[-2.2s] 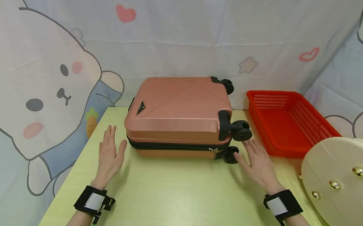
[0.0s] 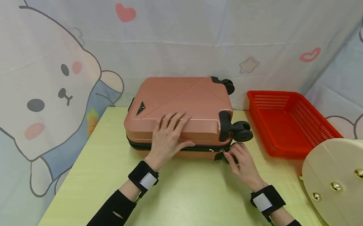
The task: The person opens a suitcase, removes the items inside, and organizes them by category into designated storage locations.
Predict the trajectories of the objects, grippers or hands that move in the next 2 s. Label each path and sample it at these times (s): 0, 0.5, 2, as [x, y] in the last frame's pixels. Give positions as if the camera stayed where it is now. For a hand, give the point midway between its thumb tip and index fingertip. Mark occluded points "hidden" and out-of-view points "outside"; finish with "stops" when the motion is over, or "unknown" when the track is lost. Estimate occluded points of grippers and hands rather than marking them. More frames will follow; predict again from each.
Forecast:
right hand: [224, 152] [231, 151] [232, 139]

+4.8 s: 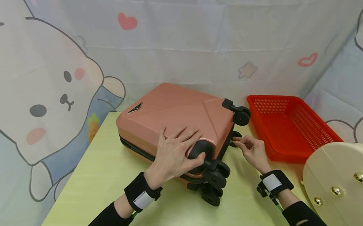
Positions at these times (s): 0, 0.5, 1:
left hand: [203, 141] [196, 150] [192, 155]
right hand: [233, 142] [241, 139] [240, 136]

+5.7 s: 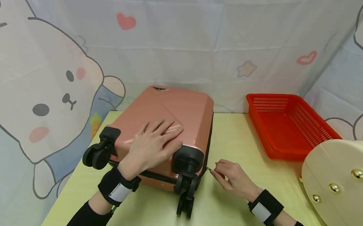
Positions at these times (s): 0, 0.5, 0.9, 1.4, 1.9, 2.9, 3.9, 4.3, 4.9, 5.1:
rose gold hard-shell suitcase: [164, 131] [164, 131] [165, 132] [165, 132] [165, 131] [165, 128] [175, 122] stops
left hand: [182, 135] [182, 135] [182, 135] [197, 137] [202, 146] [153, 141] [134, 126] [163, 130] [211, 137] [211, 138]
right hand: [212, 171] [215, 152] [215, 140] [215, 135] [219, 141] [204, 161] [218, 166] stops

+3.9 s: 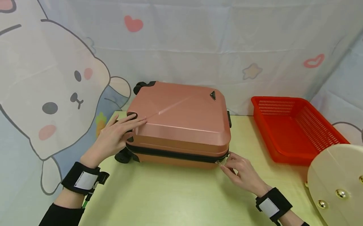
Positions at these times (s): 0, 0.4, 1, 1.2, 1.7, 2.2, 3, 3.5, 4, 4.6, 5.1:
rose gold hard-shell suitcase: [180, 122] [180, 122] [179, 122] [180, 122] [180, 122] [180, 123] [180, 122] [180, 122] [180, 122] [176, 126] [171, 130]
left hand: [140, 125] [168, 130] [216, 139] [216, 139] [215, 140] [213, 140] [213, 140] [214, 141] [225, 146] [221, 156] [216, 150]
right hand: [222, 168] [220, 170] [219, 170] [221, 170] [224, 169] [229, 166] [235, 156] [234, 149] [231, 154] [228, 168] [222, 178]

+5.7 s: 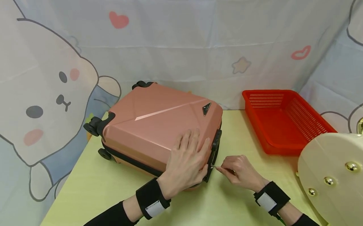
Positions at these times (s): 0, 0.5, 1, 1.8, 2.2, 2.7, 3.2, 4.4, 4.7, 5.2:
left hand: [207, 149] [206, 162] [201, 161] [206, 164] [205, 155] [206, 152] [206, 151] [208, 156] [209, 148] [207, 142]
right hand: [218, 169] [217, 170] [212, 170] [219, 166] [211, 166] [214, 164] [215, 168] [214, 164] [212, 163] [214, 166]

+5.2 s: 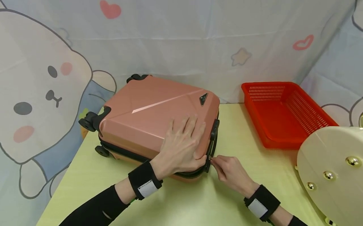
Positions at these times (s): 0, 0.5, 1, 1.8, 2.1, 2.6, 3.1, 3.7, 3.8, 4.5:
rose gold hard-shell suitcase: [159, 124] [162, 123] [161, 122] [161, 122] [161, 122] [162, 122] [160, 124] [157, 124] [156, 124] [148, 128]
left hand: [205, 138] [208, 140] [198, 158] [194, 156] [197, 158] [203, 153] [205, 150] [203, 151] [202, 151] [182, 160]
right hand: [212, 161] [217, 153] [214, 154] [213, 154] [212, 154] [213, 157] [214, 155] [214, 150] [214, 149] [195, 169]

